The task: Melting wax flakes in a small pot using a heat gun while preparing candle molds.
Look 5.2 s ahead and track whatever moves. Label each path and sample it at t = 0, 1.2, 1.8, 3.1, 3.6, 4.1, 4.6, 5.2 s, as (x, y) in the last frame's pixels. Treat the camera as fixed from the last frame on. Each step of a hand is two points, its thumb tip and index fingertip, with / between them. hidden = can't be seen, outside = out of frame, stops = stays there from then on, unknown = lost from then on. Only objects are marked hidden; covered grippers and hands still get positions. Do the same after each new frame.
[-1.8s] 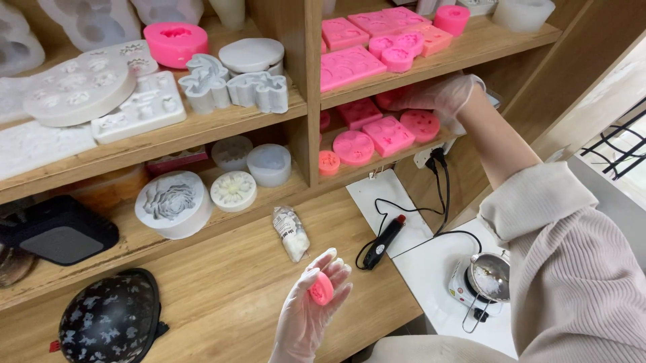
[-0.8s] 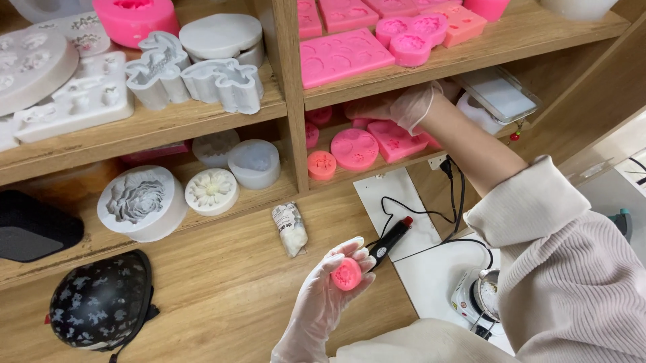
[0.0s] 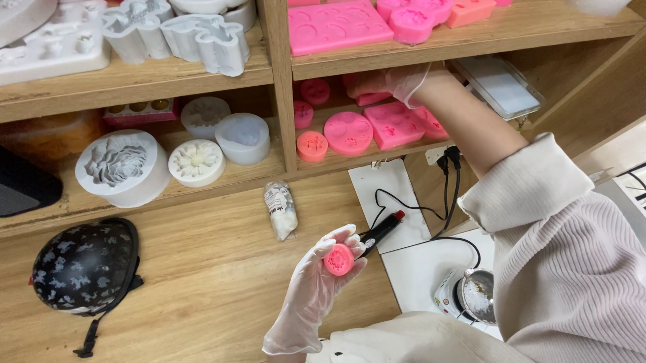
small round coral-pink mold: (338, 259) (335, 257) (335, 258) (353, 223) (336, 95) (330, 90) stops
left hand: (331, 241)/(350, 229) (328, 237)/(346, 228) (327, 238)/(346, 229) (289, 208)/(339, 187) (298, 221)/(337, 197) (310, 229)/(344, 210) (307, 249)/(341, 230) (286, 246)/(321, 229)
right hand: (351, 93)/(345, 61) (303, 133)/(298, 90) (310, 86)/(308, 50) (357, 249)/(343, 202) (343, 109)/(338, 75) (391, 163)/(381, 122) (447, 21)/outside (434, 27)/outside

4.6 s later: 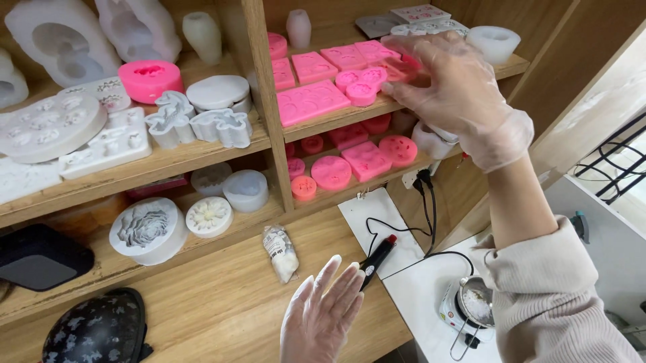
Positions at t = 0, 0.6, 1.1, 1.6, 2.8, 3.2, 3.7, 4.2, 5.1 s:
small round coral-pink mold: (312, 143) (312, 143) (312, 143) (312, 143) (385, 39) (320, 34) stops
thick oval hot-pink mold: (150, 80) (150, 80) (150, 80) (150, 80) (150, 80) (150, 80) (150, 80) (133, 70) (140, 55)
left hand: (308, 280)/(336, 259) (289, 280)/(318, 261) (291, 273)/(317, 253) (297, 265)/(322, 250) (305, 266)/(329, 254) (304, 272)/(328, 258) (302, 287)/(327, 274) (289, 325)/(312, 308) (278, 329)/(301, 312)
right hand: (386, 88)/(392, 41) (379, 93)/(366, 69) (450, 40)/(449, 12) (418, 64)/(422, 43) (396, 53)/(399, 12) (317, 39)/(327, 29) (346, 100)/(350, 78) (73, 77)/(103, 24) (92, 71)/(121, 35)

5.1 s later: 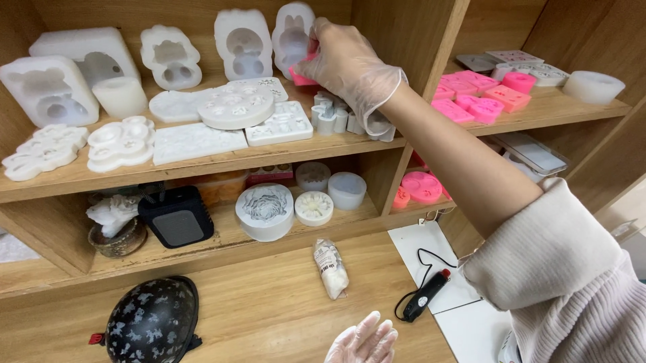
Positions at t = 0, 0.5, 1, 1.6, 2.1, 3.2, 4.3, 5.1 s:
thick oval hot-pink mold: (306, 67) (310, 34) (451, 307) (567, 237) (563, 98) (574, 105) stops
large round white multi-cavity mold: (236, 105) (236, 105) (236, 105) (234, 100) hidden (413, 160) (420, 158) (409, 160)
left hand: (353, 328)/(376, 316) (350, 295)/(363, 280) (271, 133)/(209, 71) (257, 122)/(217, 71) unknown
right hand: (296, 72)/(315, 49) (307, 52)/(332, 21) (550, 325)/(601, 279) (567, 251)/(622, 205) (579, 104)/(593, 79) (541, 200)/(537, 187) (436, 174)/(429, 164) (409, 163)/(403, 139)

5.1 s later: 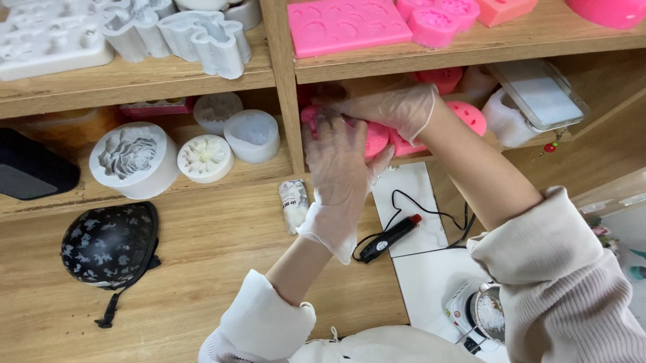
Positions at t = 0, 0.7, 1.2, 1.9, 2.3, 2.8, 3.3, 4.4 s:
large round white multi-cavity mold: (331, 95) (351, 102) (359, 103) (373, 105) (373, 105) (373, 105) hidden hidden
left hand: (393, 146)/(355, 122) (392, 146)/(358, 126) (403, 147)/(378, 97) (438, 220)/(430, 160) (411, 291)/(408, 228) outside/(439, 338) outside outside
right hand: (323, 100)/(320, 62) (380, 92)/(367, 63) (414, 112)/(407, 87) (410, 124)/(436, 102) (447, 270)/(471, 244) outside outside outside

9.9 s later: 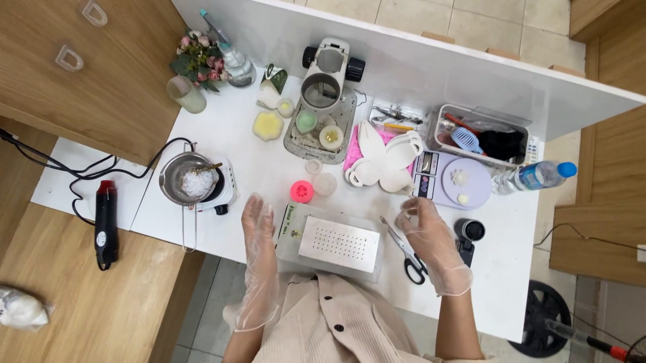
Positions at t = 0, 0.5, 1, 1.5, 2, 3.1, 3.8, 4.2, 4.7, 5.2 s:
round pink flower mold: (302, 192) (302, 192) (294, 188) (290, 193) (280, 175) (324, 222) (309, 243) stops
round translucent white mold: (324, 185) (324, 185) (324, 185) (315, 183) (354, 240) (317, 246) (346, 248) (338, 254) (345, 248) (345, 248)
gold stirring spoon: (206, 167) (206, 167) (206, 167) (206, 167) (206, 167) (206, 167) (206, 167) (206, 167) (206, 167) (177, 152)
left hand: (267, 209)/(253, 197) (263, 199)/(266, 193) (290, 191)/(283, 179) (287, 193)/(282, 183) (273, 177)/(269, 176) (316, 222)/(310, 218) (301, 238)/(292, 231) (175, 222)/(136, 216) (184, 219)/(205, 225) (179, 209)/(190, 219)
right hand: (399, 220)/(407, 206) (339, 221)/(347, 204) (321, 188)/(335, 178) (323, 189)/(327, 186) (353, 247)/(359, 245) (324, 250)/(329, 248) (365, 255)/(365, 256) (339, 247)/(339, 241) (204, 179)/(226, 160) (181, 151)/(185, 150)

